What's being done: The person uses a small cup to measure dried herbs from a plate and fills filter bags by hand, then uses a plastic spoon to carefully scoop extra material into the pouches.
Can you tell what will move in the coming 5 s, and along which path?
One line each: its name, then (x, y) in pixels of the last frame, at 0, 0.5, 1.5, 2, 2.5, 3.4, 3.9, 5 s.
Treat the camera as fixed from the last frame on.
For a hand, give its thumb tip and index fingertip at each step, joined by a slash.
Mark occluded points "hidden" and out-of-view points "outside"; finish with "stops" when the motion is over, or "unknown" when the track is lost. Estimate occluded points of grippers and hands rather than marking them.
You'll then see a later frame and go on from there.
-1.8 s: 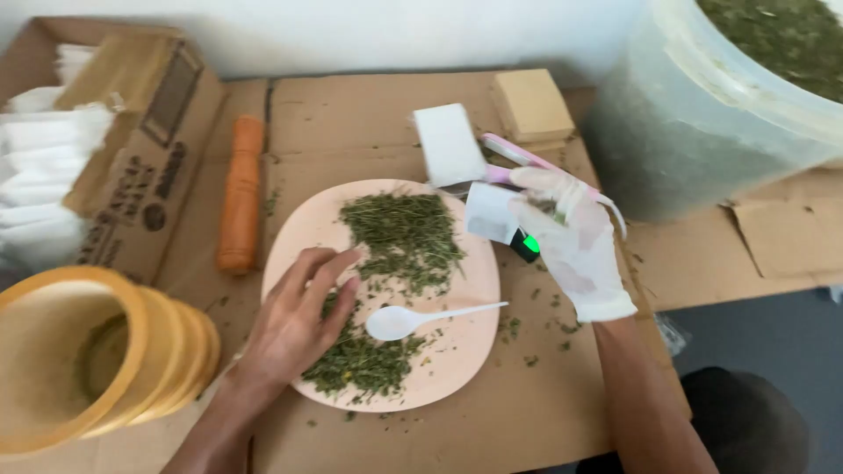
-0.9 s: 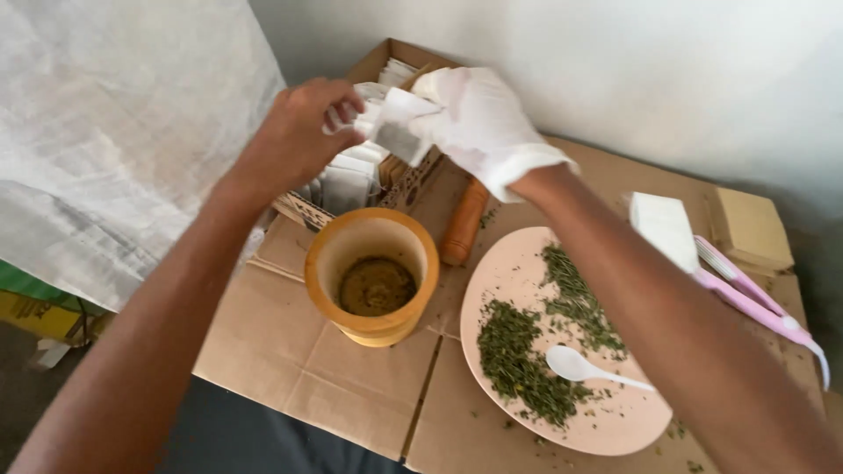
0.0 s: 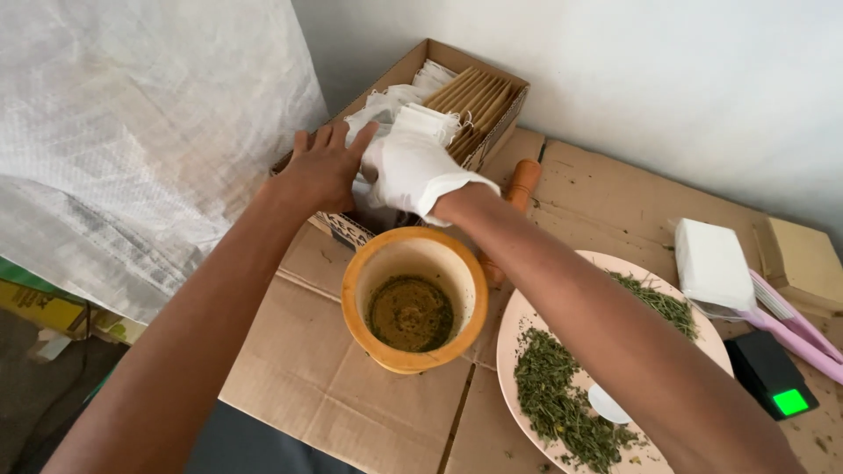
white drawstring filter bag: hidden hidden hidden hidden hidden hidden (795, 310) (661, 363)
left hand: (347, 206)/(371, 124) (554, 189)/(597, 111) (696, 292)/(699, 283) (713, 267)/(719, 267) (701, 302)/(703, 278) (706, 287)/(719, 268) (733, 327)/(767, 272) (649, 353)/(657, 343)
right hand: (362, 179)/(366, 167) (623, 229)/(602, 211) (736, 321)/(742, 300) (723, 291)/(726, 270) (724, 293)/(722, 285) (727, 282)/(736, 274) (838, 295)/outside (686, 373)/(692, 357)

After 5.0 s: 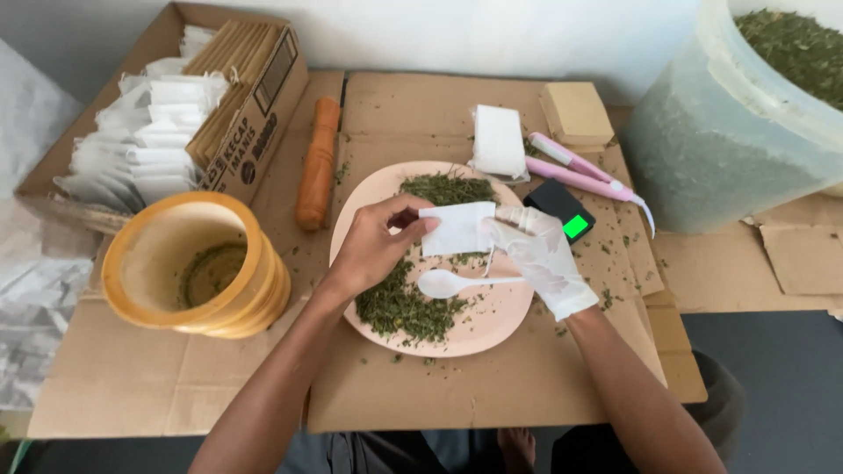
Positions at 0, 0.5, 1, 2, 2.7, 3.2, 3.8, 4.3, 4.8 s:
white drawstring filter bag: (457, 228) (447, 242) (445, 243) (444, 238) (447, 245) (438, 236) (432, 239) (444, 257) (432, 237)
left hand: (431, 222)/(438, 211) (436, 232)/(442, 212) (431, 232)/(444, 218) (455, 252)/(457, 235) (446, 244)/(455, 240) (439, 232)/(447, 230) (439, 235)/(449, 231) (465, 263)/(467, 221) (449, 248)/(451, 208)
right hand: (486, 228)/(490, 214) (478, 238)/(475, 225) (472, 246)/(470, 230) (458, 241)/(451, 233) (465, 249)/(459, 246) (466, 231)/(467, 216) (453, 253)/(431, 235) (450, 266)/(436, 241) (461, 256)/(454, 233)

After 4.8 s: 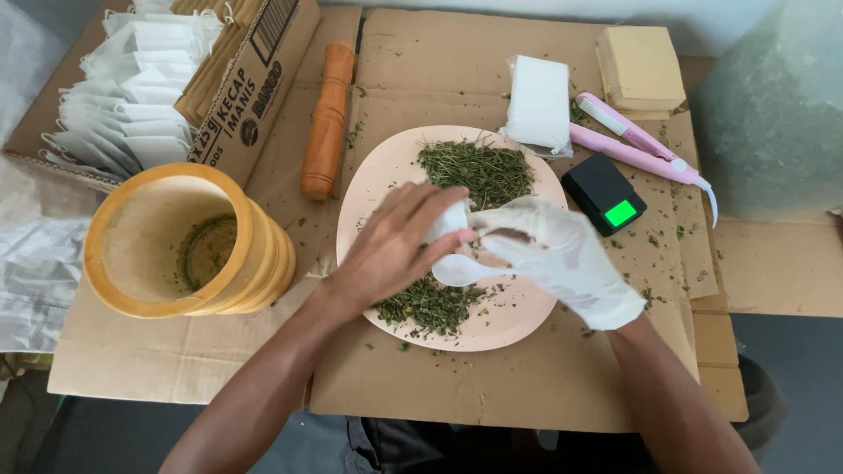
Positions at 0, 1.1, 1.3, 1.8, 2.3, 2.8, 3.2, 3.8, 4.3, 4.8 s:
white drawstring filter bag: (448, 222) (403, 183) (403, 183) (405, 188) (408, 190) stops
white plastic spoon: (479, 271) (484, 228) (497, 221) (467, 265) (464, 260) (493, 258) (483, 281) (478, 278) (469, 253) (478, 244)
left hand: (467, 235)/(472, 189) (417, 196)/(408, 150) (421, 198)/(410, 153) (424, 205)/(413, 157) (426, 207)/(417, 161) stops
right hand: (480, 244)/(474, 216) (540, 250)/(499, 229) (521, 262)/(509, 228) (499, 261)/(488, 249) (496, 262)/(485, 244) (523, 254)/(506, 245) (512, 276)/(494, 266) (495, 251)/(488, 255) (496, 239)/(480, 240) (507, 229)/(490, 227)

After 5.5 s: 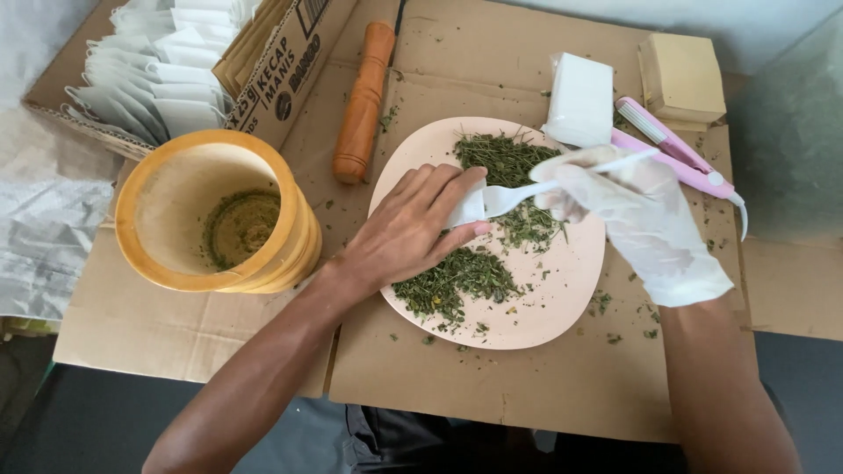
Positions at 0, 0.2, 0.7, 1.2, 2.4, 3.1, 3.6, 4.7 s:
white plastic spoon: (535, 190) (509, 184) (566, 227) (524, 238) (561, 211) (572, 200) (551, 183) (502, 175)
left hand: (485, 229)/(482, 172) (484, 226)/(481, 171) (475, 210)/(470, 160) (475, 213)/(476, 162) (484, 218)/(479, 167) (490, 233)/(485, 173) (494, 235)/(485, 173) (489, 233)/(469, 193)
right hand: (555, 182)/(536, 177) (509, 177)/(497, 196) (587, 209)/(569, 208) (547, 229)/(526, 231) (599, 193)/(576, 194) (617, 181)/(599, 188) (590, 160)/(559, 166) (490, 171)/(483, 184)

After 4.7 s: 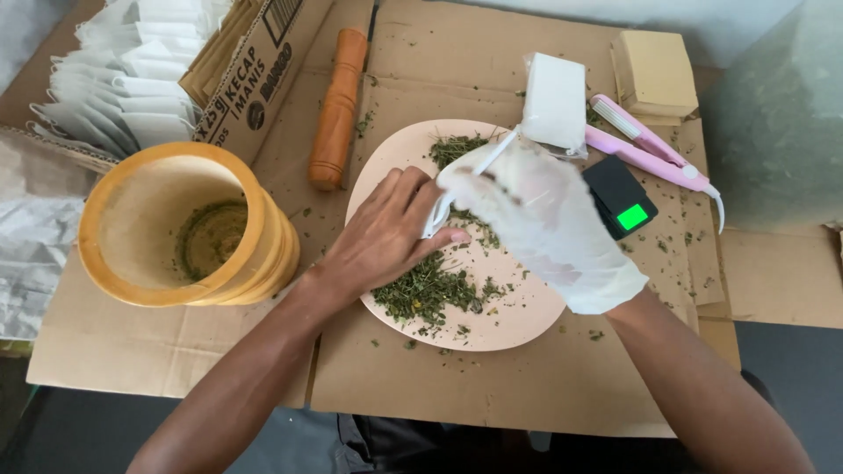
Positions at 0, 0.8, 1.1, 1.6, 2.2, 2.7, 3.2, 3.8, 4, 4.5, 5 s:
white drawstring filter bag: (437, 215) (423, 210) stops
white plastic spoon: (468, 178) (504, 243) (521, 228) (521, 232) (532, 215) (512, 238) (502, 255) (500, 252) (507, 242) (523, 221) (532, 223)
left hand: (463, 236)/(443, 196) (451, 221)/(446, 169) stops
right hand: (454, 174)/(451, 187) (527, 230)/(517, 235) (548, 224)/(533, 216) (545, 235)/(529, 227) (554, 225)/(537, 213) (538, 241)/(517, 232) (528, 254)/(508, 250) (522, 254)/(502, 248) (531, 246)/(513, 236) (549, 226)/(531, 219) (553, 230)/(536, 219)

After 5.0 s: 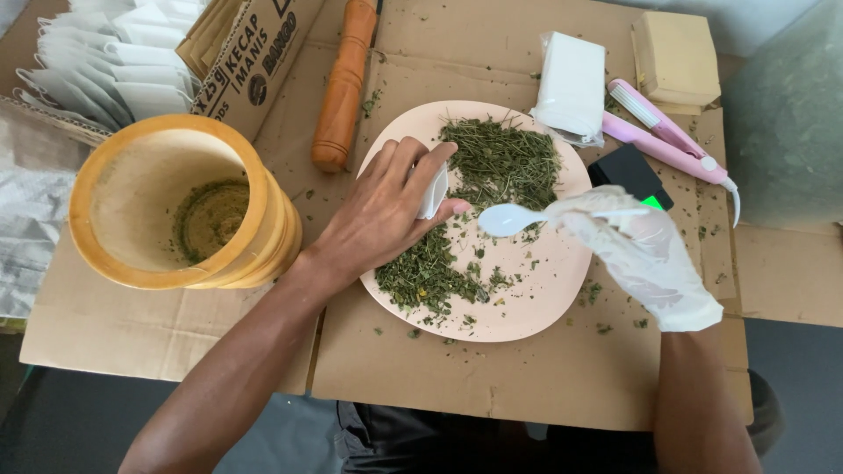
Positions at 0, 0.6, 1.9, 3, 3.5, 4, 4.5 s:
white plastic spoon: (545, 216) (551, 192) (577, 199) (570, 226) (579, 228) (591, 218) (559, 224)
right hand: (567, 224)/(549, 212) (575, 204)/(558, 196) (610, 205)/(596, 208) (600, 228)/(581, 219) (609, 221)/(593, 211) (620, 204)/(604, 213) (582, 223)/(563, 229)

